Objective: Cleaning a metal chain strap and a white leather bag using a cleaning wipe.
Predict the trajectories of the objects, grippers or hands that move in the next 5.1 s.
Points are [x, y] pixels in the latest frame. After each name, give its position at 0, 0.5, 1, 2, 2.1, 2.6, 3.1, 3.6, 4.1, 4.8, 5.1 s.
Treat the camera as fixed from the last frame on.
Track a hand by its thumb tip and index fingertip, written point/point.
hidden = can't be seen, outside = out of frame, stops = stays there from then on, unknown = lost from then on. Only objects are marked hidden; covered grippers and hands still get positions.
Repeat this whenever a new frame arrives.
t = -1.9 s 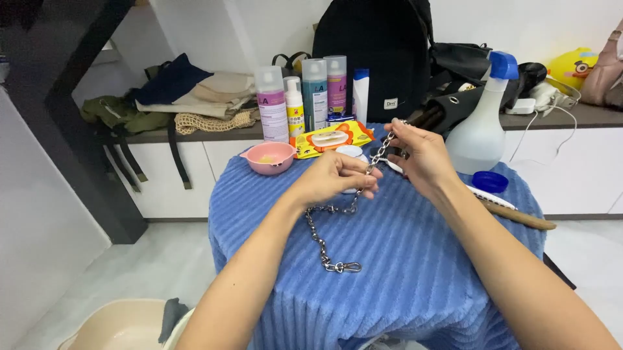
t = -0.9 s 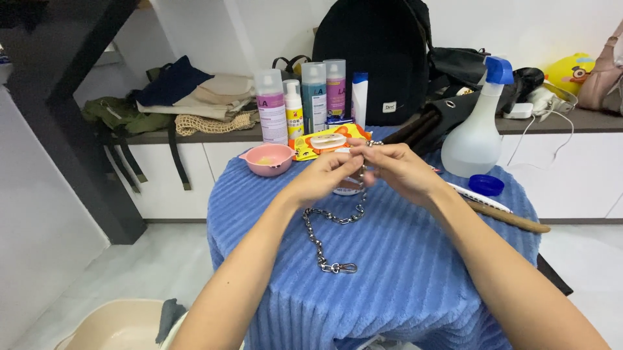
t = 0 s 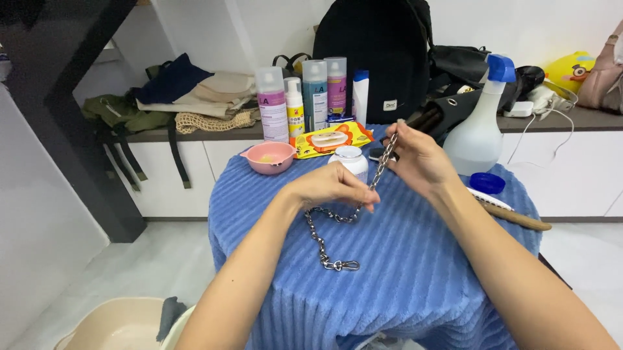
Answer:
silver metal chain strap: [358, 210] [360, 200] [377, 203] [348, 200] [349, 200] [346, 195] [349, 191] [358, 188] [367, 181] stops
small white jar: [349, 162] [349, 162] [349, 162] [349, 162] [349, 162] [349, 162] [349, 162] [349, 162] [349, 162] [349, 162] [350, 176]
left hand: [375, 198]/[380, 195] [373, 166]/[381, 166] [373, 169]/[384, 187] [367, 156]/[355, 180] [365, 162]/[354, 182] [363, 167]/[374, 177] [360, 160]/[361, 154] [359, 161]/[356, 140] [337, 157]/[335, 155] [349, 177]/[349, 157] [348, 170]/[349, 151]
right hand: [398, 123]/[388, 129] [361, 147]/[364, 157] [407, 112]/[398, 119] [377, 129]/[373, 137] [381, 129]/[376, 137] [396, 136]/[395, 152] [369, 135]/[354, 194] [364, 157]/[355, 159] [372, 149]/[367, 151] [370, 150]/[366, 151] [373, 140]/[368, 149]

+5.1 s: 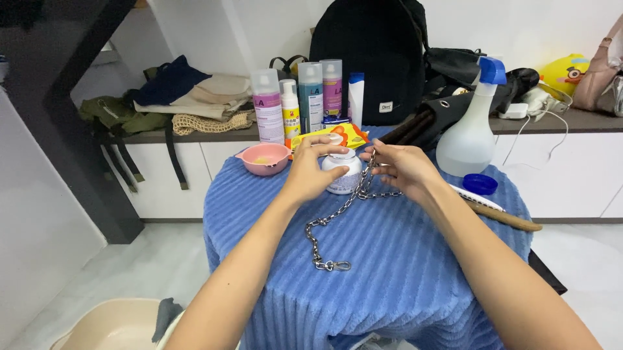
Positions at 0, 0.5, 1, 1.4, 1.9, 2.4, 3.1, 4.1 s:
silver metal chain strap: [364, 180] [363, 180] [364, 180] [364, 180] [364, 179] [364, 179] [364, 177] [339, 195]
left hand: [345, 170]/[347, 151] [340, 168]/[339, 162] [341, 168]/[339, 165] [341, 168]/[340, 164] [343, 154]/[343, 146] [341, 150]/[344, 141] [358, 178]/[357, 165] [361, 152]/[356, 177]
right hand: [370, 139]/[365, 149] [368, 141]/[363, 150] [366, 142]/[362, 150] [367, 141]/[362, 150] [367, 142]/[361, 151] [367, 142]/[362, 151] [370, 133]/[364, 144] [358, 143]/[346, 139]

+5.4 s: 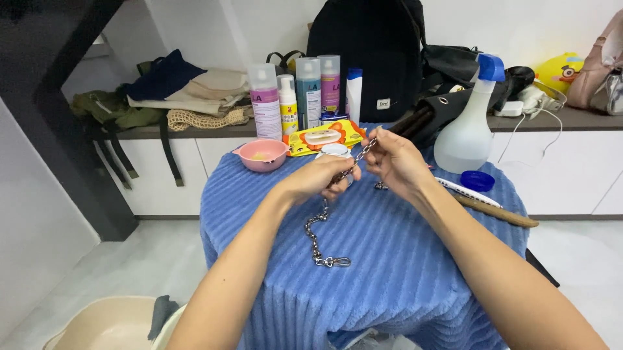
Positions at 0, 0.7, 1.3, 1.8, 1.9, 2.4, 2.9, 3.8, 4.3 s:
silver metal chain strap: [346, 173] [356, 159] [361, 174] [344, 185] [346, 192] [344, 185] [359, 179] [353, 182] [350, 177]
left hand: [356, 158]/[350, 176] [351, 164]/[358, 159] [363, 162]/[365, 151] [353, 161]/[355, 169] [354, 159]/[357, 173] [353, 166]/[350, 191] [361, 151]/[371, 167] [364, 169]/[371, 167] [353, 165]/[365, 156]
right hand: [376, 128]/[367, 133] [384, 124]/[373, 130] [376, 126]/[368, 135] [343, 158]/[343, 154] [347, 154]/[348, 153] [363, 130]/[362, 139] [365, 132]/[357, 136] [382, 122]/[371, 126] [362, 142]/[361, 168]

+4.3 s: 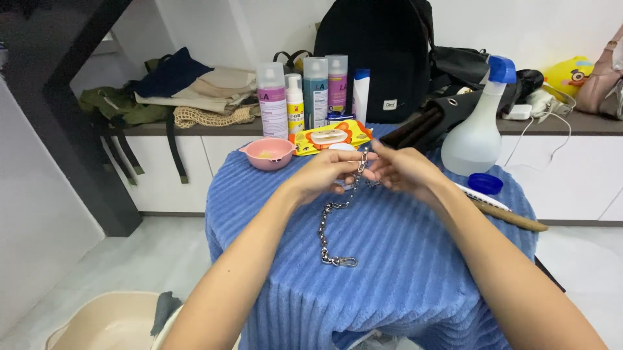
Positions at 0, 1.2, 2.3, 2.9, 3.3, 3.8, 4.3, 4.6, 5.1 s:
silver metal chain strap: [357, 178] [361, 178] [376, 183] [382, 186] stops
small white jar: [342, 152] [343, 168] [360, 172] stops
left hand: [361, 165]/[373, 157] [340, 162]/[339, 141] [361, 188]/[355, 180] [359, 196]/[350, 181] [357, 191]/[347, 180] [356, 188]/[356, 179] [362, 194]/[352, 181] [363, 196]/[349, 187] [359, 191]/[349, 174]
right hand: [370, 142]/[368, 168] [372, 144]/[365, 151] [365, 143]/[363, 155] [371, 139]/[367, 155] stops

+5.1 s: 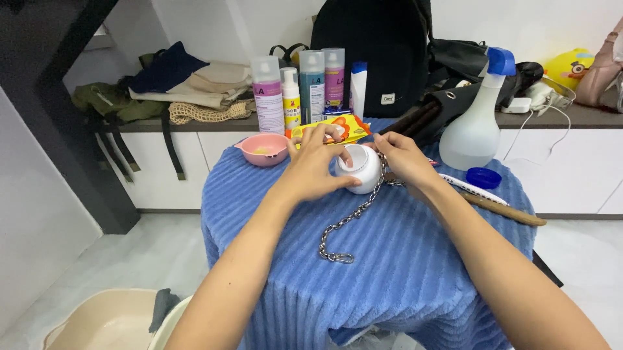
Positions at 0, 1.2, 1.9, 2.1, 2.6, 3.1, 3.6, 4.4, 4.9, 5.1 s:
silver metal chain strap: [380, 180] [372, 171] [371, 171] [371, 172] [369, 168] [366, 162] [371, 162] [355, 155] stops
small white jar: [359, 168] [327, 176] stops
left hand: [357, 185]/[347, 168] [336, 145]/[332, 142] [341, 141]/[330, 133] [334, 136]/[331, 129] [336, 134]/[333, 135] [343, 132]/[352, 136] [361, 151]/[368, 145] [364, 159]/[369, 163] [363, 162]/[373, 162] [359, 174]/[364, 163]
right hand: [373, 133]/[368, 149] [375, 131]/[369, 144] [374, 130]/[369, 142] [373, 130]/[369, 142] [378, 122]/[371, 132] [368, 127]/[359, 131] [367, 127]/[358, 132] [356, 137]/[345, 139] [365, 129]/[356, 131] [362, 130]/[355, 132]

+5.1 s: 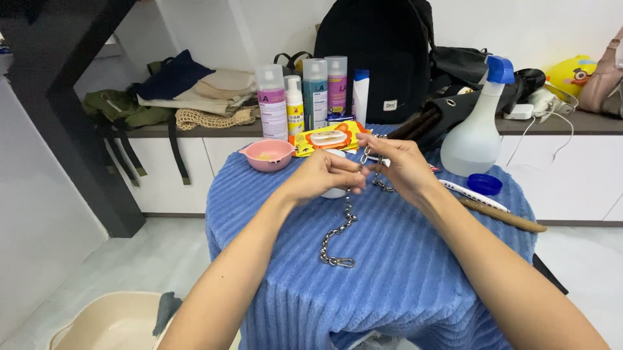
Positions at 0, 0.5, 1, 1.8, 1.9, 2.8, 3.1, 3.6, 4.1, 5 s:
silver metal chain strap: [363, 161] [365, 165] [354, 180] [358, 167] [359, 168] [364, 175] [345, 193] [344, 192] [339, 185] [347, 184]
left hand: [362, 181]/[367, 169] [363, 177]/[364, 178] [361, 165]/[371, 167] [366, 177]/[370, 175] [364, 185]/[367, 181] [363, 167]/[362, 178] [364, 169]/[363, 171] [358, 165]/[360, 174] [357, 169]/[356, 169] [361, 172]/[362, 173]
right hand: [365, 138]/[358, 140] [374, 130]/[365, 133] [359, 144]/[346, 151] [366, 143]/[354, 148] [364, 145]/[354, 151] [369, 137]/[358, 140] [352, 157]/[346, 156] [354, 157]/[346, 161] [349, 162]/[340, 165] [357, 152]/[346, 155]

